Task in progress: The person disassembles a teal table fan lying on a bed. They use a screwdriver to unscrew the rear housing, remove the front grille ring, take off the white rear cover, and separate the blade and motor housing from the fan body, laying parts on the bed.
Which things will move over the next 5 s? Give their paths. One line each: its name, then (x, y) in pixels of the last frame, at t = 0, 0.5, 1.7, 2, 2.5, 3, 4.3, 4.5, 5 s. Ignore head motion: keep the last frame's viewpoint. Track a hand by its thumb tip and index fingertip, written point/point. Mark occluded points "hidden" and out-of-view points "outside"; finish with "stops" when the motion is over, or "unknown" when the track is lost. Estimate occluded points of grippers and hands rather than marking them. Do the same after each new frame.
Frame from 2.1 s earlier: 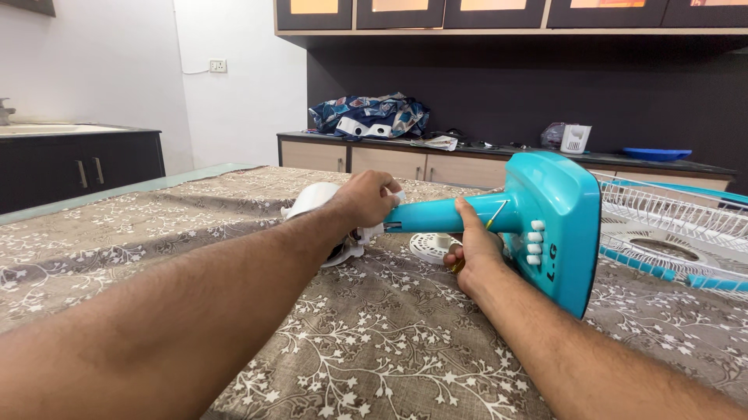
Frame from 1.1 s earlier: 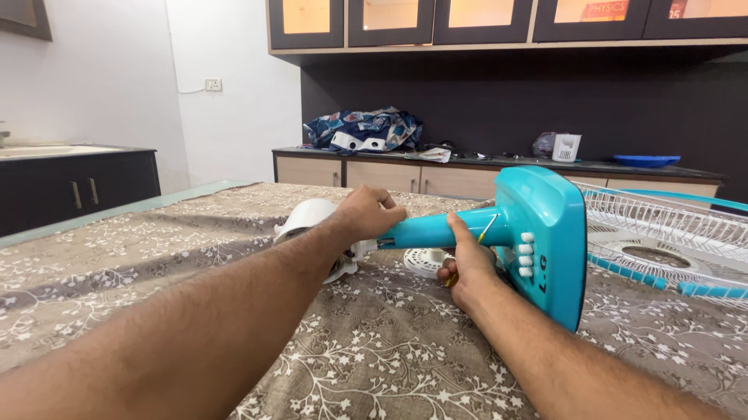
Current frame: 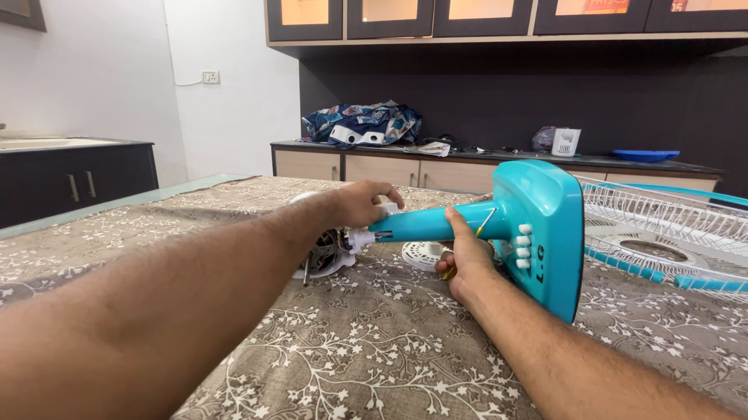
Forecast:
left hand: (384, 212)/(398, 208) (398, 214)/(399, 211) (382, 203)/(385, 193) (382, 210)/(391, 204) (396, 208)/(371, 217) (387, 214)/(386, 205) (393, 220)/(394, 198) (389, 217)/(391, 203) (389, 201)/(385, 216)

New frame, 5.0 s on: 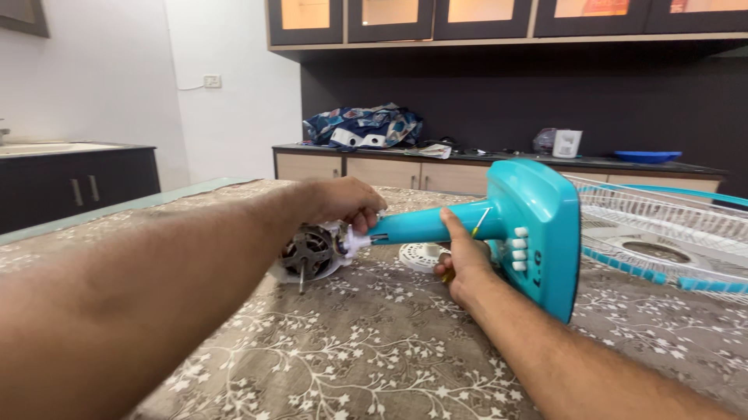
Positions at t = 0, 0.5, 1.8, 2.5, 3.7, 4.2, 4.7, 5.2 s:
left hand: (387, 203)/(383, 217) (361, 219)/(392, 189) (380, 187)/(397, 174) (370, 202)/(400, 200) (375, 190)/(380, 183) (381, 176)/(377, 179) (385, 183)/(393, 168) (373, 218)/(390, 212)

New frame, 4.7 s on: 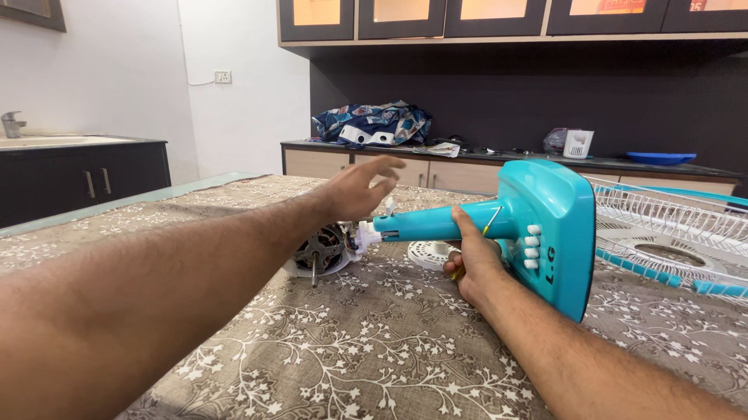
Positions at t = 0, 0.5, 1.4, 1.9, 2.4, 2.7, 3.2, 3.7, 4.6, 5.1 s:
bolt with white wing knob: (389, 205) (387, 203) (390, 204) (392, 213) (387, 207) (387, 204) (389, 205) (388, 206) (391, 177) (420, 262)
left hand: (398, 179)/(406, 164) (384, 214)/(401, 208) (387, 206)/(388, 203) (403, 202)/(382, 217) (385, 178)/(380, 191) (388, 181)/(391, 181) (387, 183)/(396, 173) (389, 177)/(385, 183) (391, 173)/(392, 165) (409, 230)/(417, 229)

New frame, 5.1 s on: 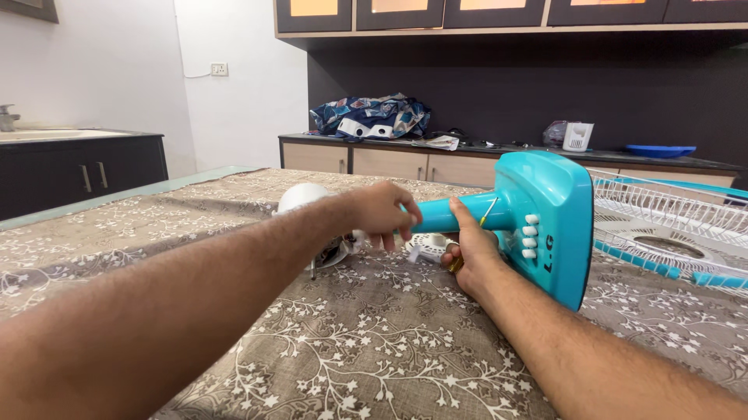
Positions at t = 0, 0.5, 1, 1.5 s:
teal table fan body with motor: (477, 210) (475, 211) (473, 206) (494, 194)
yellow-handled screwdriver: (483, 222) (481, 223) (476, 263) (423, 210)
left hand: (407, 224)/(414, 223) (371, 257)/(357, 224) (365, 256)/(371, 216) (371, 254)/(368, 223)
right hand: (454, 201)/(454, 221) (455, 202)/(454, 219) (458, 199)/(454, 218) (421, 197)/(415, 205)

